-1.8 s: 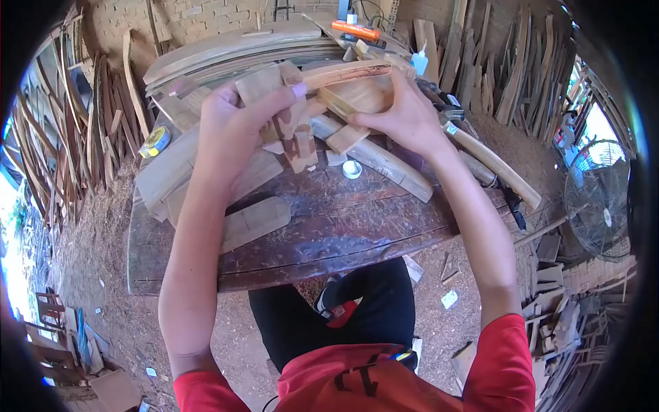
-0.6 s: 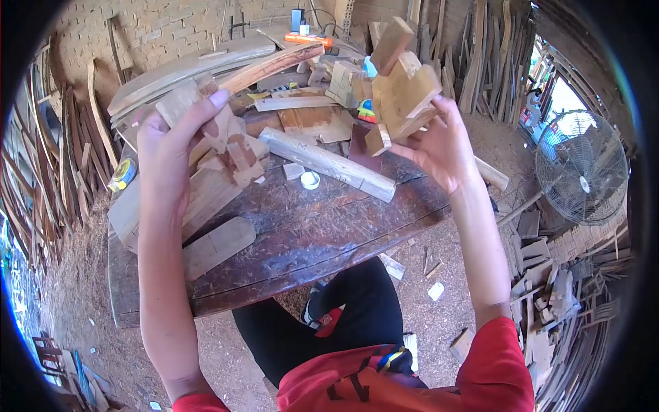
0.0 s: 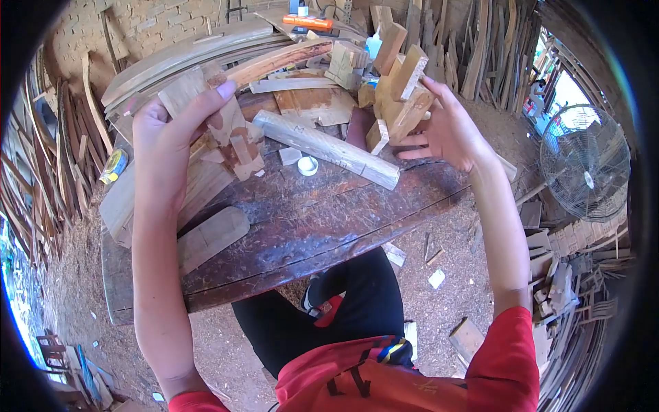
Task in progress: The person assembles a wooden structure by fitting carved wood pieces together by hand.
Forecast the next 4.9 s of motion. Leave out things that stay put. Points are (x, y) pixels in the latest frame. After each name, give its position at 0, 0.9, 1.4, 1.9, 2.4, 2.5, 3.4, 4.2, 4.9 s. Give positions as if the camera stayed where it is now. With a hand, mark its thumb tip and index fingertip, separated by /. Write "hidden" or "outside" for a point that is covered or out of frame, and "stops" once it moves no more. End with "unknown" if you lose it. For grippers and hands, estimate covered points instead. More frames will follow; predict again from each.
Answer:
wooden block with four nailed tabs: (399, 101) (403, 99) (417, 62) (400, 68) (398, 74) (397, 73) (395, 75) (387, 82) (395, 94)
carved interlocking wooden joint piece: (229, 126) (241, 132) (239, 139) (243, 123) (251, 122) (238, 118) (217, 123) hidden hidden
short reddish wooden strip: (278, 59) (288, 69) (278, 83) (271, 67) (281, 78) (265, 73) (244, 91) hidden hidden
left hand: (225, 90)/(219, 91) (233, 98)/(219, 91) (236, 101)/(230, 101) (237, 89)/(227, 88) (247, 84)/(240, 88) (230, 80)/(226, 84) (195, 79)/(191, 122) (326, 99)/(299, 88) (342, 117)/(367, 79)
right hand: (430, 78)/(403, 96) (443, 83)/(425, 71) (457, 61)/(433, 44) (439, 70)/(412, 53) (439, 71)/(412, 54) (439, 71)/(412, 54) (436, 72)/(410, 55) (428, 63)/(392, 52) (424, 57)/(388, 46)

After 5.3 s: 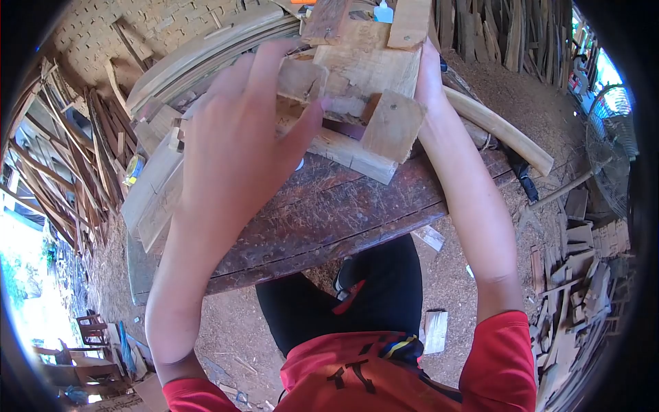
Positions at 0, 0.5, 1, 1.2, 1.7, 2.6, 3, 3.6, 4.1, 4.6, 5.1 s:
wooden block with four nailed tabs: (369, 68) (371, 74) (368, 57) (362, 48) (368, 38) (381, 34) (388, 39) (401, 44) (402, 48) (401, 50) (398, 72)
left hand: (313, 106)/(296, 49) (314, 132)/(336, 44) (347, 159)/(414, 138) (366, 168)/(408, 148) (347, 163)/(398, 129) (378, 148)/(411, 113) (392, 138)/(408, 88) (412, 115)/(392, 74) (409, 98)/(374, 70) (425, 98)/(366, 21) (523, 80)/outside
right hand: (411, 22)/(365, 17) (405, 26)/(357, 28) (399, 21)/(349, 24) (395, 21)/(343, 24) (398, 18)/(347, 22) (416, 11)/outside (444, 14)/outside (457, 16)/outside (467, 20)/outside (466, 19)/outside (451, 39)/(381, 37)

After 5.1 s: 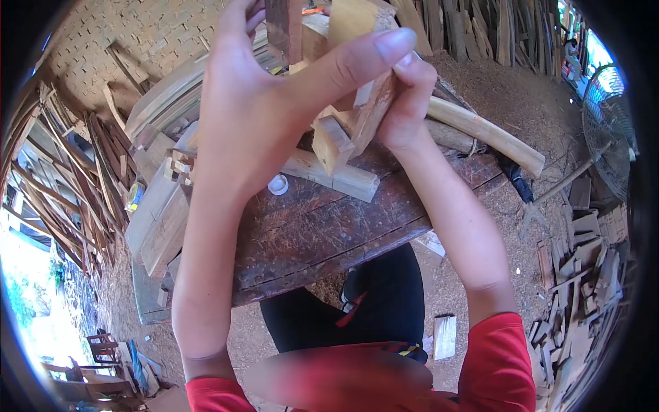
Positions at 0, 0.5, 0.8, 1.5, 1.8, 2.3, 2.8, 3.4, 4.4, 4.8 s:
wooden block with four nailed tabs: (350, 98) (353, 96) (353, 98) (342, 98) (336, 99) (340, 96) (339, 52) (327, 58) (334, 59) (359, 68)
left hand: (476, 88)/outside (431, 42)/outside (417, 19)/outside (400, 20)/outside (342, 19)/outside (363, 64)/outside (288, 13)/(285, 13) outside outside outside
right hand: (409, 50)/(342, 58) (409, 39)/(341, 14) (405, 43)/(341, 21) (406, 45)/(339, 14) (401, 44)/(336, 17) (398, 35)/(337, 7) (309, 67)/outside (300, 87)/outside (303, 87)/outside (391, 13)/outside

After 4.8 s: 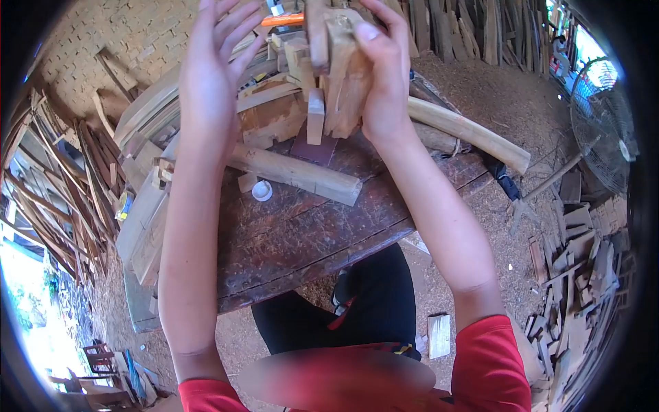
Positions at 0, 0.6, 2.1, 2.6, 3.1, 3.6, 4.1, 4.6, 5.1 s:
wooden block with four nailed tabs: (335, 74) (344, 88) (327, 69) (316, 74) (325, 84) (319, 94) (300, 114) (290, 120) (286, 122)
left hand: (207, 4)/outside (236, 111)/(241, 80) (243, 123)/(245, 99) (245, 123)/(248, 96) (267, 130)/(285, 114) (265, 135)/(285, 118) (234, 133)/(281, 117) (226, 141)/(277, 139) (217, 140)/(268, 134)
right hand: (364, 17)/outside (378, 33)/(320, 38) (369, 44)/(351, 14) (396, 44)/(341, 28) (395, 46)/(338, 39) (397, 49)/(350, 43) (377, 61)/(331, 26) (374, 73)/(311, 37) (371, 77)/(307, 39)

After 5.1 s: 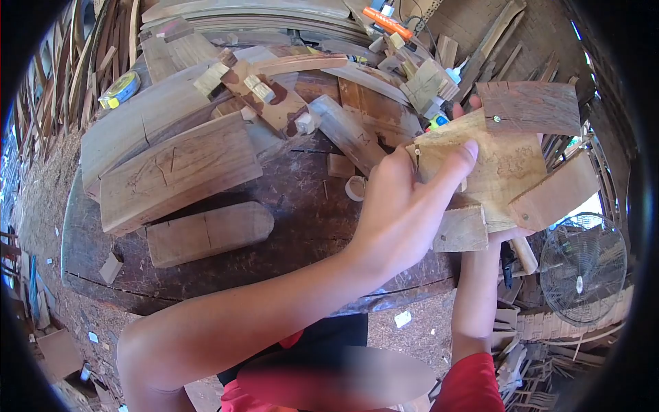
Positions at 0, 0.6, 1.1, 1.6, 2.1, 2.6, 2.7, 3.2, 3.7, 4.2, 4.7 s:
wooden block with four nailed tabs: (489, 168) (485, 172) (478, 145) (481, 143) (483, 148) (484, 145) (476, 143) (469, 144) (462, 145) (465, 145) (468, 146)
left hand: (477, 145)/(462, 160) (468, 140)/(456, 152) (427, 91)/(420, 111) (467, 164)/(441, 125) (468, 155)/(438, 123) outside (395, 8)/(374, 16) (252, 106)/(279, 57) (297, 158)/(328, 104) (322, 121)/(327, 46) (273, 117)/(267, 90)
right hand: (562, 200)/(516, 112) (561, 204)/(519, 118) (532, 151)/(487, 108) (527, 144)/(494, 105) (533, 149)/(498, 101) (537, 150)/(514, 123) (534, 151)/(512, 121) (526, 145)/(501, 115) (526, 148)/(492, 102) unknown

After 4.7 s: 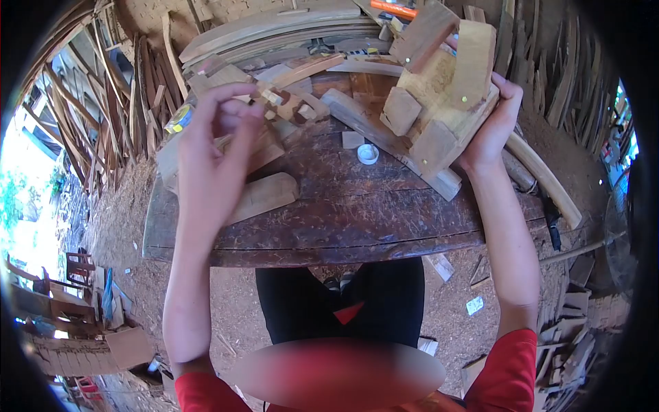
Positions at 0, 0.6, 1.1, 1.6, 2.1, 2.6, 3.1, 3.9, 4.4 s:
wooden block with four nailed tabs: (441, 93) (401, 78) (298, 37) (231, 35) (249, 30) (343, 66) (349, 74) (353, 75) (343, 71)
short reddish wooden strip: (307, 70) (307, 70) (307, 70) (307, 70) (327, 63) outside (341, 18) (341, 24) (332, 17)
left hand: (258, 112)/(254, 99) (390, 170)/(339, 71) (349, 64)/(310, 40) (205, 31)/(222, 21) (225, 37)/(244, 29) (331, 94)/(326, 58) (342, 107)/(330, 62) (345, 112)/(333, 64) (342, 104)/(323, 59)
right hand: (500, 73)/(453, 44) (466, 18)/outside outside (324, 4)/outside (336, 59)/(333, 51) outside (431, 23)/outside (433, 29)/outside (431, 20)/outside

